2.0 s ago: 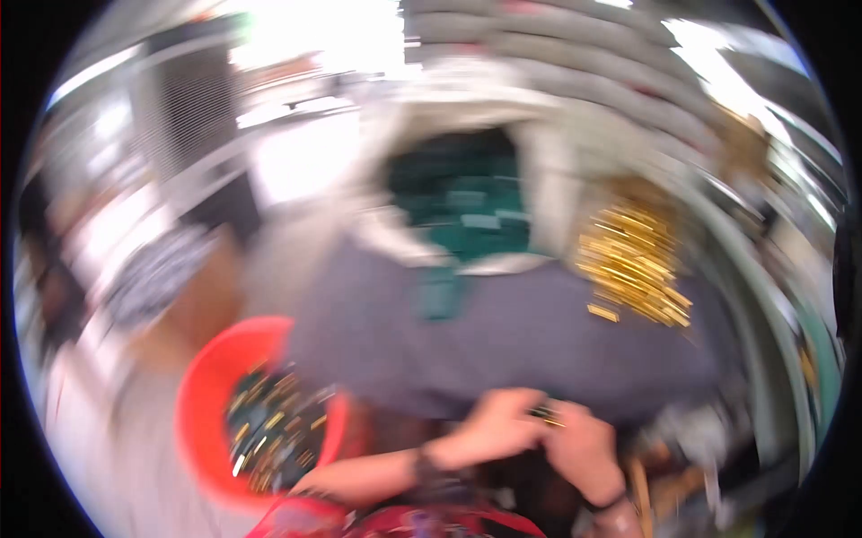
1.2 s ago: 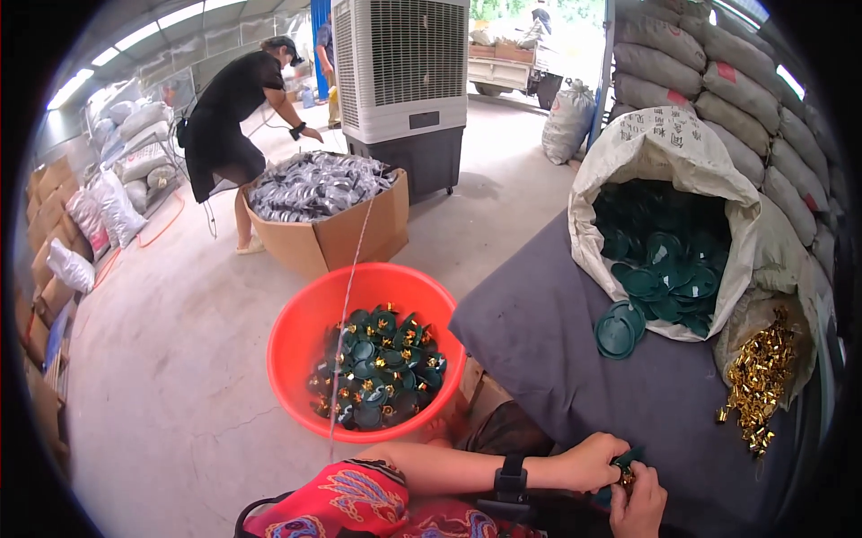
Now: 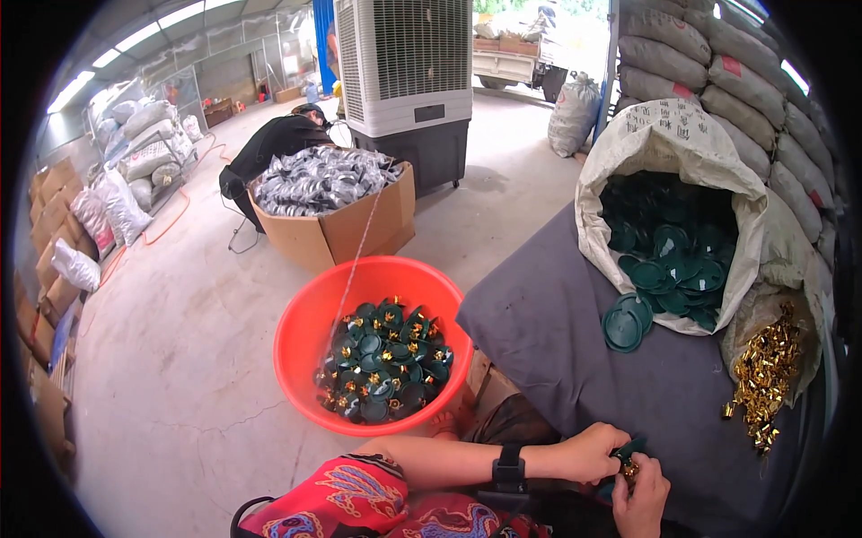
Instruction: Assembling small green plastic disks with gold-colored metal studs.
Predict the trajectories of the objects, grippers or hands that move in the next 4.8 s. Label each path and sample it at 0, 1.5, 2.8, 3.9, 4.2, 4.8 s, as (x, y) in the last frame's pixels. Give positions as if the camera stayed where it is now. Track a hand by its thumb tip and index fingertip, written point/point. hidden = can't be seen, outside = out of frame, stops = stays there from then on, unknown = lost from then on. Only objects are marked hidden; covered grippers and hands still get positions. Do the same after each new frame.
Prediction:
green plastic disk with gold stud: (625, 461) (660, 421) (661, 419) (675, 410) stops
thin red and black twisted cable: (349, 285) (349, 214) (348, 220) (359, 235) stops
left hand: (614, 464)/(621, 464) (345, 222)/(341, 222) (340, 230)/(338, 233) (354, 245)/(355, 250) stops
right hand: (626, 475)/(637, 454) (665, 434)/(673, 417) (666, 434)/(671, 415) (679, 422)/(684, 410) stops

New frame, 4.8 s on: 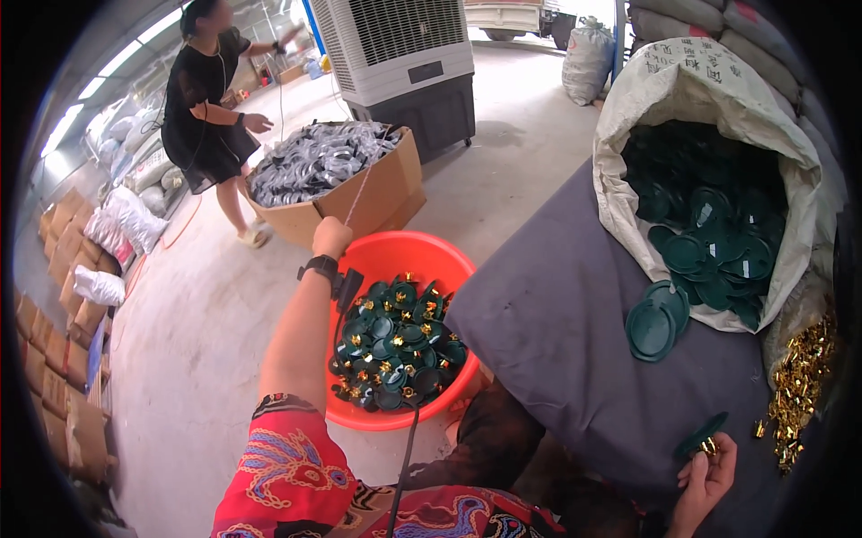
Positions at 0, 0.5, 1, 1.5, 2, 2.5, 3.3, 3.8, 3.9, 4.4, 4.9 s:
green plastic disk with gold stud: (702, 437) (700, 437) (699, 437) (699, 439) (699, 441) (690, 389) (701, 394) (700, 400) (701, 405) (686, 399) (683, 383)
thin red and black twisted cable: (347, 219) (357, 215) (338, 188) (323, 173) (328, 165) (426, 165) (484, 79) (498, 151) (483, 108) (541, 67) (380, 287)
left hand: (342, 231)/(343, 237) (350, 229)/(352, 234) (340, 197)/(338, 201) (325, 171)/(328, 179) (328, 165)/(331, 172) (427, 162)/(427, 165) (492, 99)/(495, 91) (494, 148)/(497, 157) (476, 114)/(482, 121) (496, 42)/(508, 57) (364, 324)/(362, 333)

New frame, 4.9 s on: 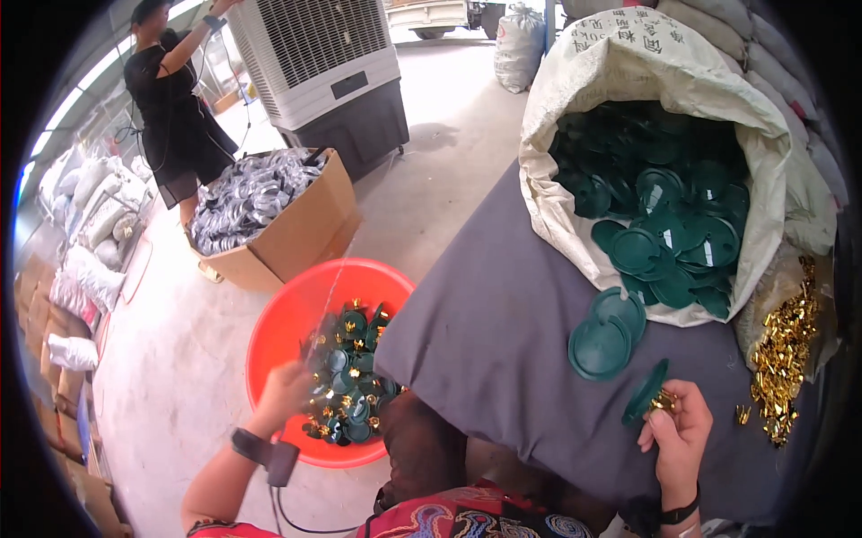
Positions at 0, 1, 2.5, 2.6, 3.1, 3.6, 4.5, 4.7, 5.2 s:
green plastic disk with gold stud: (648, 393) (706, 424) (700, 437) (703, 435) (707, 428) (700, 425) (679, 398) (675, 391) (669, 405)
thin red and black twisted cable: (319, 330) hidden (360, 368) (358, 359) (351, 383) (364, 376) stops
left hand: (310, 371)/(310, 380) (508, 330)/(504, 321) (364, 379)/(360, 383) (357, 387)/(355, 393) (353, 416)/(352, 418) (413, 309)/(417, 297) (666, 419)/(672, 417) (654, 411)/(664, 409) (653, 409)/(659, 409)
right hand: (656, 412)/(662, 389) (689, 439)/(712, 429) (691, 451)/(709, 437) (693, 453)/(713, 435) (700, 445)/(716, 425) (692, 442)/(706, 430) (660, 422)/(676, 418) (654, 417)/(671, 414) (662, 422)/(671, 418)

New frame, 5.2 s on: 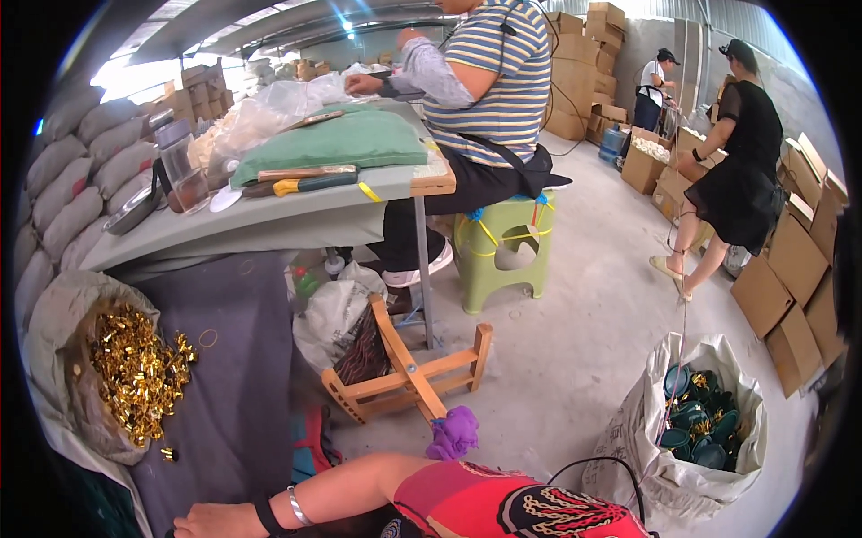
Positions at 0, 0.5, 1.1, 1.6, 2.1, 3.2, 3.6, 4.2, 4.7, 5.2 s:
green plastic disk with gold stud: outside outside (195, 527) (197, 529) (196, 527) outside stops
left hand: outside outside (209, 536)/(208, 529) (211, 537)/(207, 528) (209, 537)/(207, 530) outside stops
right hand: outside outside (214, 525)/(194, 519) (211, 525)/(192, 520) (212, 524)/(192, 518) outside outside outside outside outside

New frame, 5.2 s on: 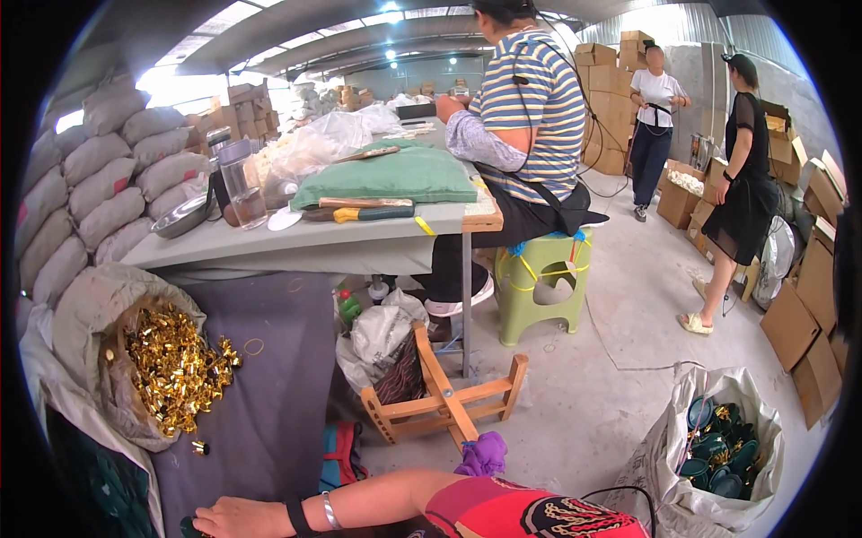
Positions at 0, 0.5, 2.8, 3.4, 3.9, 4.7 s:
left hand: outside outside/(223, 537) outside outside outside unknown
right hand: outside/(214, 530) (229, 534)/(216, 524) outside (227, 504)/(221, 505) (227, 503)/(220, 503) (227, 511)/(220, 510)

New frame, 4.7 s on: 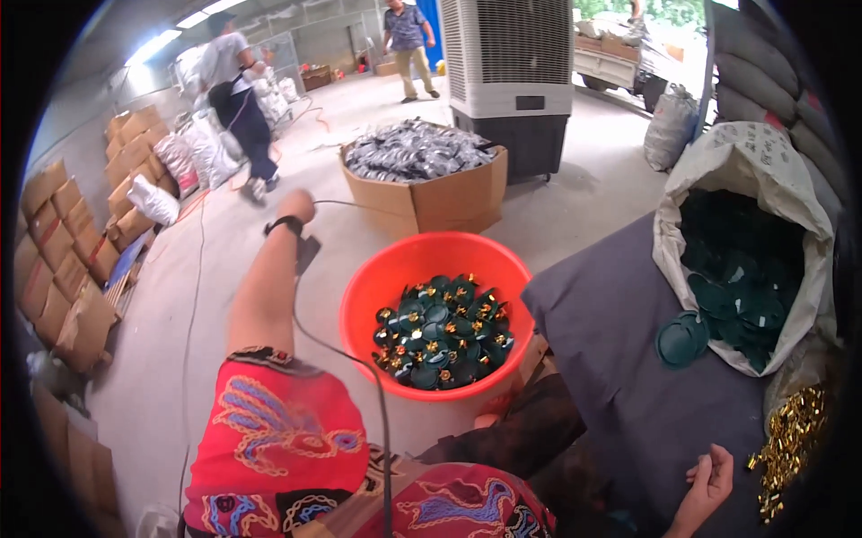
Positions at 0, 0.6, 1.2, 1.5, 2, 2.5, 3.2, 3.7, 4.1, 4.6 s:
thin red and black twisted cable: (323, 202) (381, 259) (472, 213) outside (350, 203) stops
green plastic disk: (676, 344) (676, 344) (676, 344) (676, 344) (676, 344) (676, 344) (670, 351) (660, 376) (669, 410) (668, 423)
gold metal stud: (754, 461) (754, 461) (754, 461) (754, 461) (754, 461) (754, 461) (754, 461) (739, 463) (684, 431) (675, 444)
left hand: (310, 210)/(309, 211) (385, 260)/(380, 265) (451, 199)/(448, 197) (380, 26)/(377, 12) (512, 229)/(517, 216) (687, 324)/(692, 310) (653, 355)/(657, 351) (657, 376)/(661, 378) (661, 424)/(667, 420) (651, 440)/(647, 439)
right hand: (705, 457)/(709, 448) (708, 457)/(712, 447) (708, 458)/(711, 450) (704, 454)/(709, 447) (697, 459)/(702, 452) (695, 455)/(702, 449) (745, 471)/(761, 454) (724, 469)/(745, 448) (668, 441)/(684, 418) (659, 452)/(681, 438)

